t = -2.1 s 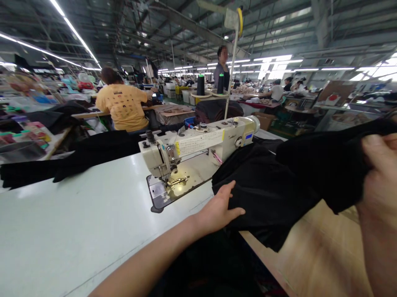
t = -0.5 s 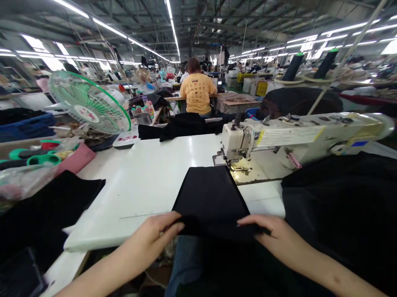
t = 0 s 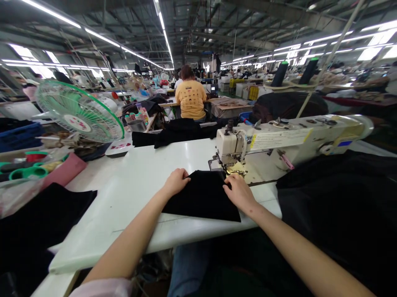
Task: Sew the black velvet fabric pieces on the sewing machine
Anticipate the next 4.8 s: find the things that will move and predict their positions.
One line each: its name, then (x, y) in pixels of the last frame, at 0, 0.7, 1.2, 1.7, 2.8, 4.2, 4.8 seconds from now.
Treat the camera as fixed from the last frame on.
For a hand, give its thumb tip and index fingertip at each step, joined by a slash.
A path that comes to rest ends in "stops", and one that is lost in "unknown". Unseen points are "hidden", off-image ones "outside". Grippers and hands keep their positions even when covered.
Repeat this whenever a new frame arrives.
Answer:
black velvet fabric piece: (203, 196) (219, 206) (224, 204) (231, 201) (232, 198) (217, 205) (209, 216)
left hand: (189, 179)/(187, 179) (196, 191)/(189, 180) (199, 180)/(202, 181) (197, 177)/(195, 175) (197, 173)/(190, 173) (197, 185)/(198, 183) (218, 176)/(218, 173)
right hand: (226, 187)/(226, 187) (247, 190)/(244, 188) (256, 188)/(256, 187) (262, 186)/(258, 183) (264, 184)/(265, 180) (236, 182)/(235, 181) (243, 221)/(241, 217)

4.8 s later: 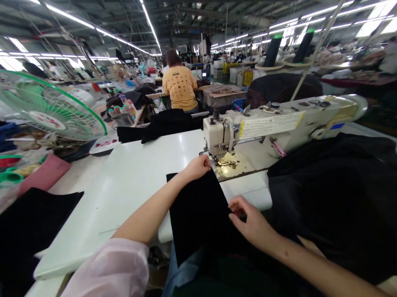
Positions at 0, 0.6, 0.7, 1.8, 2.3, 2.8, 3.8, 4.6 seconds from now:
black velvet fabric piece: (198, 210) (201, 199) (200, 198) (193, 166) (188, 154) (185, 165) (171, 138) (172, 146)
black velvet fabric piece: (335, 190) (335, 190) (335, 190) (335, 190) (335, 190) (335, 190) (335, 190) (339, 200)
left hand: (208, 169)/(207, 166) (212, 164)/(211, 161) (212, 163)/(211, 160) (217, 187)/(222, 182) (212, 167)/(214, 162) (204, 169)/(205, 167) (177, 155)/(177, 146) (313, 267)/(313, 209)
right hand: (233, 213)/(230, 209) (237, 209)/(231, 213) (236, 208)/(230, 212) (227, 184)/(219, 181) (226, 179)/(219, 173) (221, 187)/(215, 178) (296, 207)/(293, 187) (370, 210)/(353, 194)

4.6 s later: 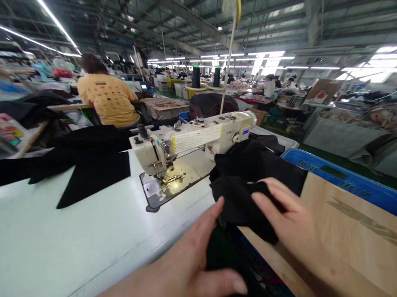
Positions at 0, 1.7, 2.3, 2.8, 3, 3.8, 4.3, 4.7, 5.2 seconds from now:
black velvet fabric piece: (248, 194) outside (147, 234) (153, 243) (154, 241) (152, 238) (155, 237) (151, 237) (136, 246)
right hand: (257, 198)/(249, 189) (196, 290)/outside (162, 200)/(165, 203) (182, 196)/(184, 194) (186, 194)/(188, 194) (186, 193)/(190, 189) (188, 191)/(191, 185) (182, 189)/(186, 188) (181, 197)/(185, 188)

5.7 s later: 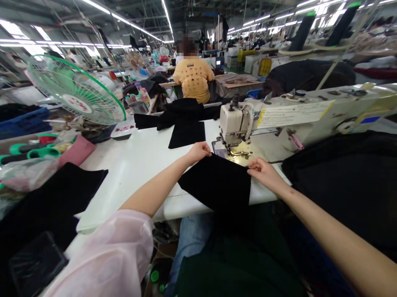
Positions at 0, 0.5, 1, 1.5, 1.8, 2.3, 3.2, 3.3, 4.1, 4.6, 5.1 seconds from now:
black velvet fabric piece: (218, 183) (219, 178) (216, 180) (210, 178) (211, 179) (210, 179) (222, 181) (221, 181) (225, 176) (228, 176) (229, 177)
left hand: (212, 156)/(208, 153) (200, 155)/(205, 156) (208, 161)/(214, 156) (193, 172)/(191, 159) (196, 157)/(192, 153) (194, 155)/(189, 156) (195, 158)/(188, 158) (195, 159)/(188, 158) (194, 156)/(188, 156) (194, 157)/(187, 157) (190, 161)/(187, 163)
right hand: (248, 170)/(249, 167) (241, 162)/(239, 161) (227, 168)/(220, 161) (227, 193)/(228, 174) (235, 161)/(235, 161) (232, 157)/(236, 161) (252, 163)/(252, 159) (252, 162)/(252, 159) (259, 153)/(257, 153) (264, 151)/(265, 153) (262, 156)/(263, 150)

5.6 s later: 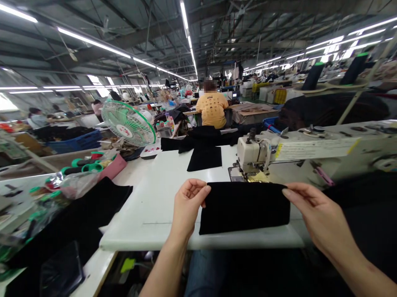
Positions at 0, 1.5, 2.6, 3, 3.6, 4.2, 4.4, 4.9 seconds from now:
black velvet fabric piece: (245, 207) (225, 206) (231, 211) (227, 210) (233, 215) (234, 214) (233, 212) (233, 208)
left hand: (210, 185)/(205, 184) (243, 230)/(238, 205) (212, 191)/(211, 187) (207, 186)/(205, 187) (210, 189)/(205, 188) (207, 186)/(204, 188) (205, 185)/(199, 184) (203, 184)/(194, 185)
right hand: (283, 190)/(283, 186) (241, 212)/(240, 195) (251, 191)/(252, 188) (247, 188)/(250, 192) (261, 192)/(264, 189) (265, 190)/(267, 188) (265, 189)/(267, 187) (266, 185)/(265, 186)

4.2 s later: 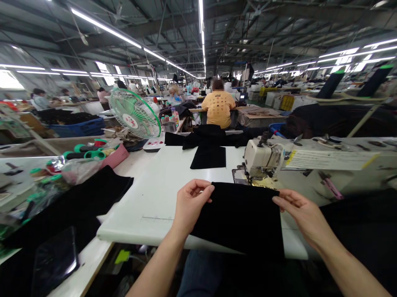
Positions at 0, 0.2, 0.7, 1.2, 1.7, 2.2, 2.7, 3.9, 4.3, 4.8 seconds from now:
black velvet fabric piece: (241, 219) (241, 216) (241, 212) (240, 217) (232, 215) (227, 211) (233, 223) (234, 213) (233, 201) (231, 178)
left hand: (216, 186)/(212, 187) (214, 185)/(207, 184) (211, 183)/(201, 183) (210, 185)/(200, 185) (208, 181)/(198, 180) (233, 173)/(230, 168) (247, 187)/(246, 187) (254, 200)/(255, 199) (256, 242)/(267, 235) (255, 208)/(260, 204)
right hand: (274, 197)/(275, 195) (275, 196)/(276, 194) (278, 193)/(275, 193) (277, 192)/(275, 192) (272, 200)/(272, 199) (266, 229)/(270, 228) (278, 254)/(268, 254) (273, 239)/(264, 238) (275, 239)/(260, 229) (264, 207)/(256, 202)

